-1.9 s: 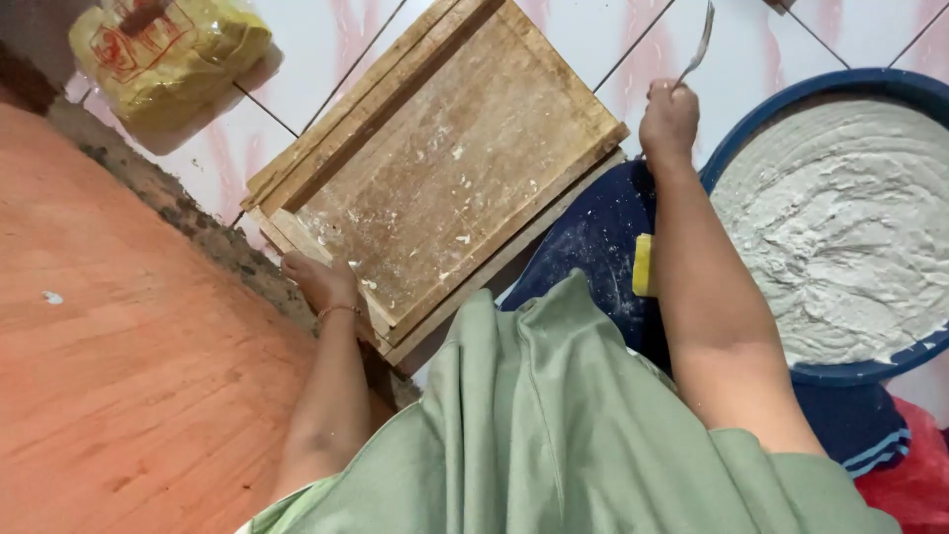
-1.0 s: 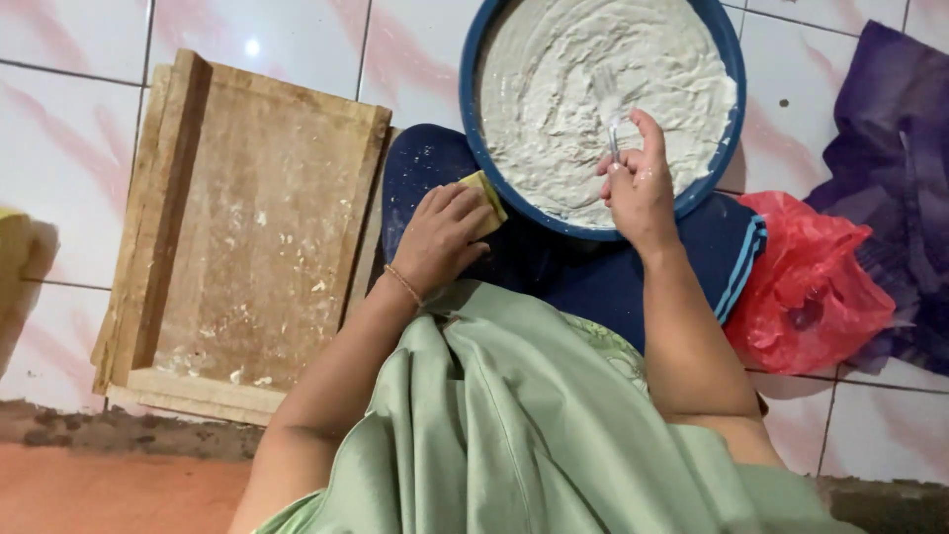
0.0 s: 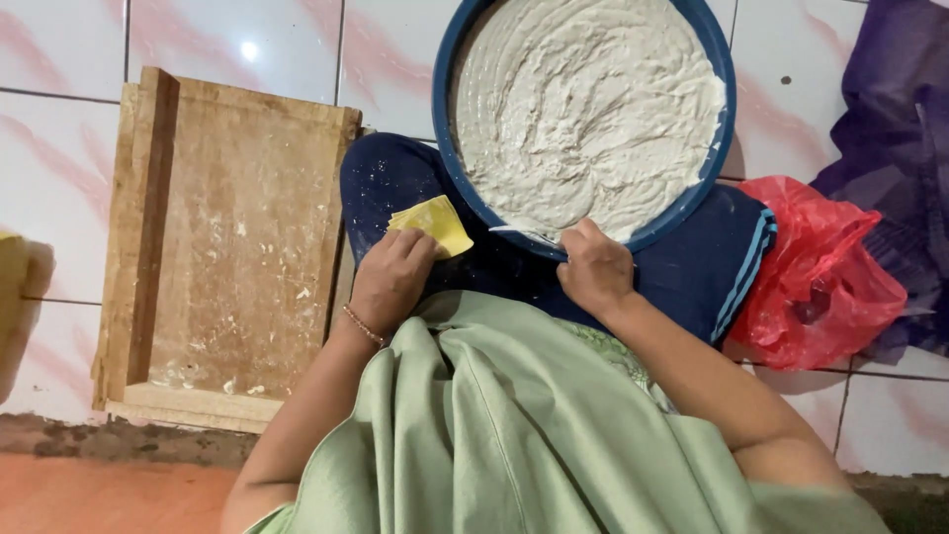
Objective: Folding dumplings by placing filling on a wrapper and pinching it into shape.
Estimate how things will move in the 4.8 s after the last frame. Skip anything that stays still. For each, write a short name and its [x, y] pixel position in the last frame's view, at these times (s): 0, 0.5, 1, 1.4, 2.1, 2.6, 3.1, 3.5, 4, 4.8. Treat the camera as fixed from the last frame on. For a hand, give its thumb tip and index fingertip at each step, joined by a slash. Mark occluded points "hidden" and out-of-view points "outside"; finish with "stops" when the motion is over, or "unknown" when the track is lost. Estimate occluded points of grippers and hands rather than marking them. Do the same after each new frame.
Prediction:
metal fork: [531, 234] [548, 243] [422, 212] [428, 210] [482, 180] [411, 223] [441, 191] [529, 185] [597, 213] [590, 243]
stack of yellow wrappers: [432, 227] [407, 222] [415, 219] [413, 239] [343, 244] [412, 230] [431, 223] stops
yellow dumpling wrapper: hidden hidden hidden hidden hidden hidden [334, 254] [361, 245] [390, 239] [398, 238]
left hand: [438, 246]/[430, 248] [391, 226]/[398, 230] [421, 242]/[418, 232] [412, 242]/[415, 244] [347, 243]/[345, 250] [405, 255]/[407, 259] [295, 246]/[308, 244] [341, 247]/[340, 233] [371, 250]/[369, 225] [385, 237]/[386, 206]
right hand: [569, 264]/[569, 254] [549, 254]/[554, 238] [428, 255]/[436, 236] [432, 244]/[430, 241] [482, 217]/[481, 212] [419, 261]/[422, 250] [458, 221]/[457, 220] [559, 197]/[545, 188] [627, 207]/[602, 207] [595, 246]/[585, 240]

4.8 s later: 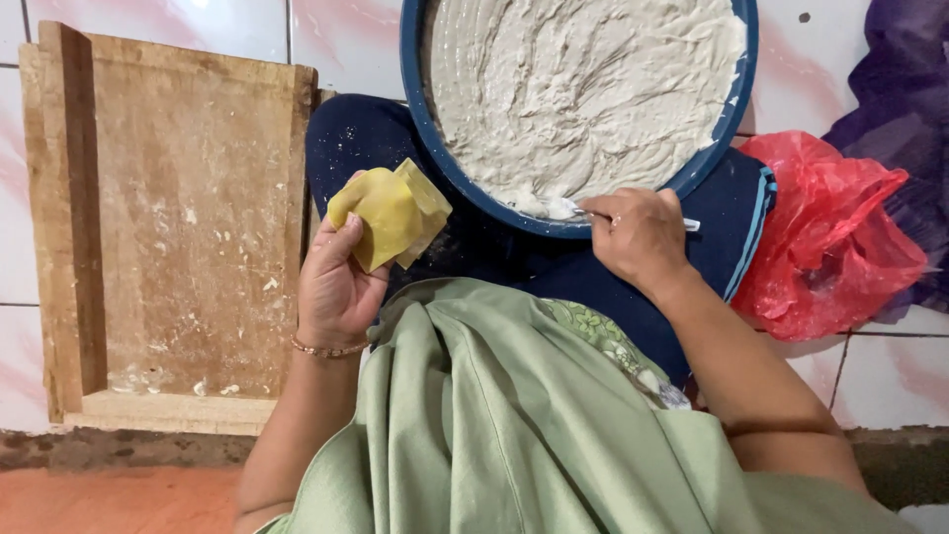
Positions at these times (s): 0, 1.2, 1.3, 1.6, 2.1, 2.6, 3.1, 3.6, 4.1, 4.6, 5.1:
metal fork: [590, 212] [569, 211] [574, 200] [567, 212] [584, 165] [560, 180] [572, 185] [575, 168] [606, 142] [595, 150] [571, 195]
yellow dumpling wrapper: [374, 217] [382, 217] [381, 217] [384, 217] [438, 189] [518, 170] [506, 170] [487, 156] [497, 164] [512, 166] [471, 140]
left hand: [358, 217]/[358, 180] [359, 219]/[366, 193] [357, 221]/[363, 195] [357, 219]/[365, 195] [397, 172]/[426, 165] [476, 147]/[515, 138] [462, 148]/[499, 139] [431, 142]/[471, 126] [447, 145]/[486, 137] [467, 144]/[505, 137] [415, 126]/[453, 109]
right hand: [596, 215]/[585, 209] [578, 219]/[564, 209] [584, 207]/[573, 198] [576, 215]/[560, 209] [605, 187]/[597, 173] [584, 188]/[574, 178] [584, 194]/[581, 188] [592, 185]/[596, 179] [615, 174]/[617, 164] [604, 181]/[600, 166] [593, 202]/[576, 183]

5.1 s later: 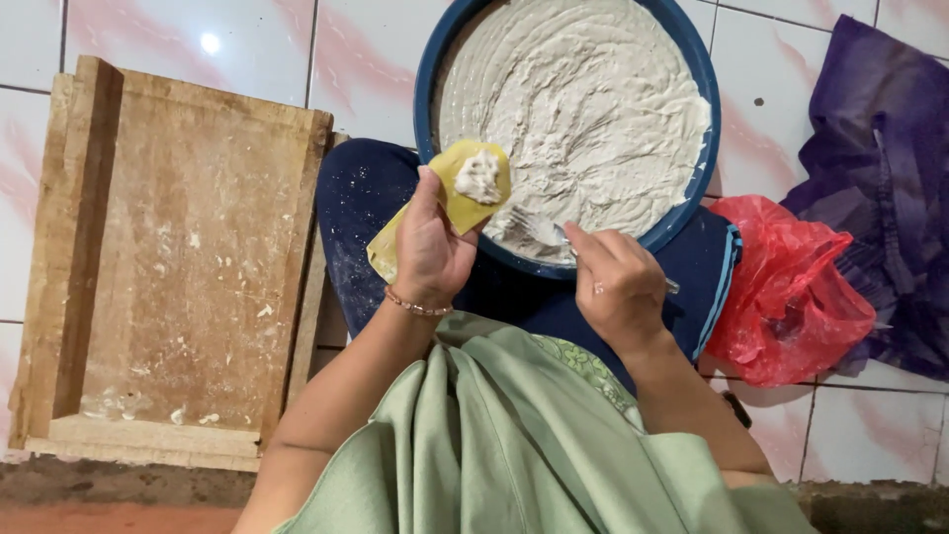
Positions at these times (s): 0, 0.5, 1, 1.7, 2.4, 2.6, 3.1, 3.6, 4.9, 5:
metal fork: [560, 237] [561, 216] [571, 200] [574, 237] [575, 244] [577, 239] [591, 242] [580, 261] [588, 212] [585, 208]
yellow dumpling wrapper: [472, 184] [505, 218] [504, 224] [520, 217] [523, 248] [528, 241] [538, 231] [534, 245] [530, 225] [529, 225]
left hand: [422, 169]/[457, 156] [480, 184]/[510, 195] [482, 200]/[481, 232] [490, 185]/[531, 183] [524, 197]/[557, 220] [508, 190]/[551, 207] [526, 227]/[541, 214] [537, 247]/[541, 220] [512, 222]/[522, 205] [514, 224]/[523, 207]
right hand: [581, 245]/[566, 227] [582, 219]/[575, 215] [591, 203]/[582, 200] [556, 227]/[545, 226] [545, 235]/[536, 215] [556, 222]/[548, 218] [540, 230]/[550, 224] [546, 256]/[551, 228] [564, 223]/[558, 205] [563, 222]/[556, 203]

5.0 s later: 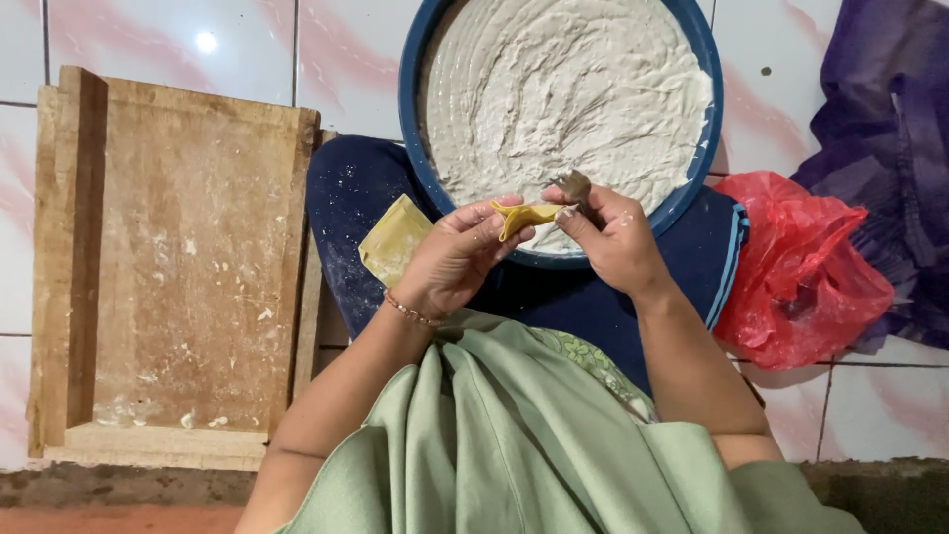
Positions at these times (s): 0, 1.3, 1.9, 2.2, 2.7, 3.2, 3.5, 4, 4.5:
metal fork: [580, 194] [562, 208] [554, 206] [544, 206] [550, 218] [536, 230] [574, 194] [559, 197] [557, 211]
yellow dumpling wrapper: [523, 215] [532, 212] [529, 213] [513, 219] [517, 220] [514, 224] [513, 225] [522, 236] [516, 221]
left hand: [508, 215]/[517, 196] [528, 232]/[530, 195] [534, 249]/[542, 209] [513, 222]/[507, 190] [507, 220]/[505, 201] [510, 221]/[507, 212] [509, 220]/[509, 208] [525, 233]/[523, 223] [508, 222]/[504, 214]
right hand: [558, 210]/[550, 191] [555, 215]/[562, 233] [541, 206]/[560, 236] [537, 215]/[540, 227] [525, 224]/[528, 215] [528, 222]/[522, 226] [554, 202]/[548, 212] [522, 228]/[530, 215] [523, 222]/[532, 211]

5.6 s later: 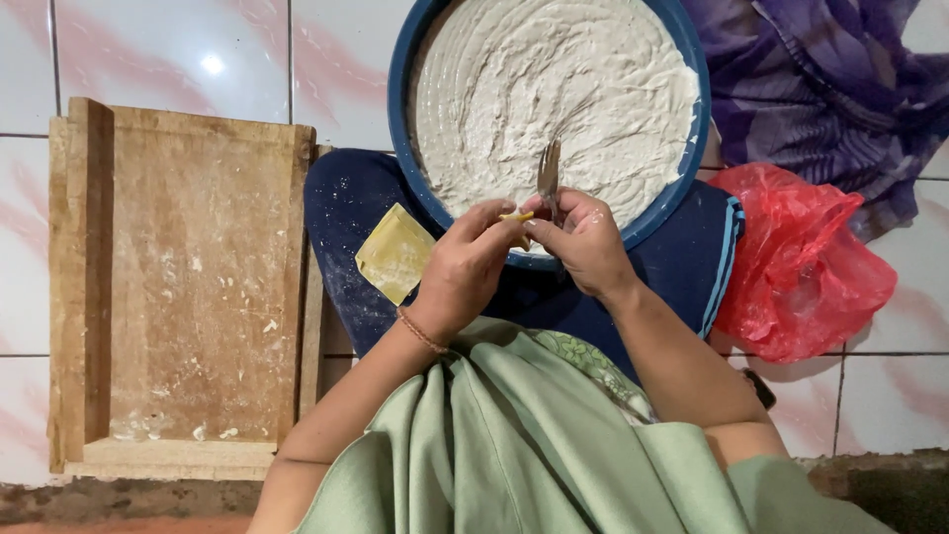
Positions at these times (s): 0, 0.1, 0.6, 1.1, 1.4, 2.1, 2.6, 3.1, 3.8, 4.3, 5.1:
wooden tray: [182, 288] [182, 288] [182, 288] [182, 288] [182, 288] [182, 288] [182, 288] [199, 332] [205, 261] [179, 245] [179, 245]
metal fork: [550, 184] [551, 184] [558, 185] [560, 182] [557, 190] [553, 190] [552, 196] [532, 186] [530, 188] [525, 184] [523, 197]
stack of yellow wrappers: [394, 254] [394, 254] [394, 254] [394, 254] [394, 254] [394, 254] [394, 254] [394, 254] [394, 254] [394, 254] [365, 276]
yellow dumpling wrapper: [517, 223] [519, 222] [469, 228] [297, 339] [264, 410] [277, 423] [259, 432] [280, 332] stops
left hand: [517, 231]/[528, 226] [515, 231]/[527, 225] [466, 235]/[467, 233] [277, 348]/[286, 350] [241, 411]/[249, 415] [260, 445]/[271, 449] [257, 437]/[254, 437] [201, 457]/[191, 497] [214, 351]/[191, 395] [201, 327]/[149, 337] [383, 289]/[380, 287]
right hand: [518, 219]/[523, 202] [517, 222]/[521, 203] [535, 215]/[533, 202] [539, 213]/[539, 204] [539, 218]/[536, 213] [538, 218]/[531, 211] [535, 221]/[530, 215] [518, 213]/[515, 206] [517, 217]/[512, 209] [541, 208]/[524, 207] [546, 216]/[539, 205]

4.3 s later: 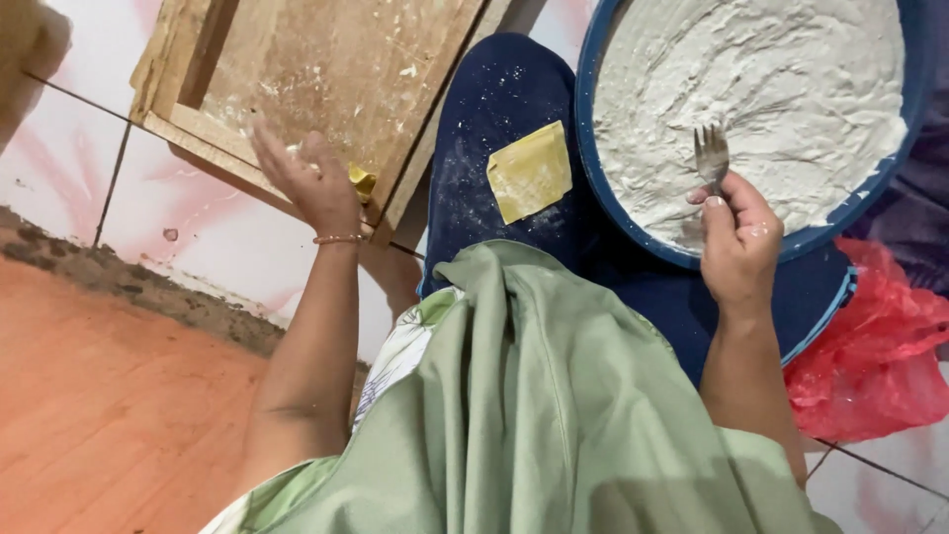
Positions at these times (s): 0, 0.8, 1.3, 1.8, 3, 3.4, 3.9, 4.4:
metal fork: [713, 169] [685, 183] [714, 203] [694, 203] [672, 217] [666, 227] [660, 229] [673, 193]
stack of yellow wrappers: [529, 172] [544, 170] [607, 166] stops
yellow dumpling wrapper: hidden hidden [514, 160] [542, 178] [531, 176] [536, 175] [542, 176] [625, 174]
left hand: [308, 137]/[256, 117] [527, 195]/[524, 191] [483, 138]/[497, 146] [524, 169]/[528, 153] [491, 159]/[513, 164] [498, 147]/[522, 153] [508, 146]/[532, 150] [590, 132]/[616, 144]
right hand: [713, 199]/[697, 190] [698, 211]/[695, 198] [726, 212]/[718, 201] [715, 220]/[700, 205] [683, 229]/[674, 223] [669, 234]/[661, 227] [664, 236]/[657, 228] [686, 213]/[688, 199]

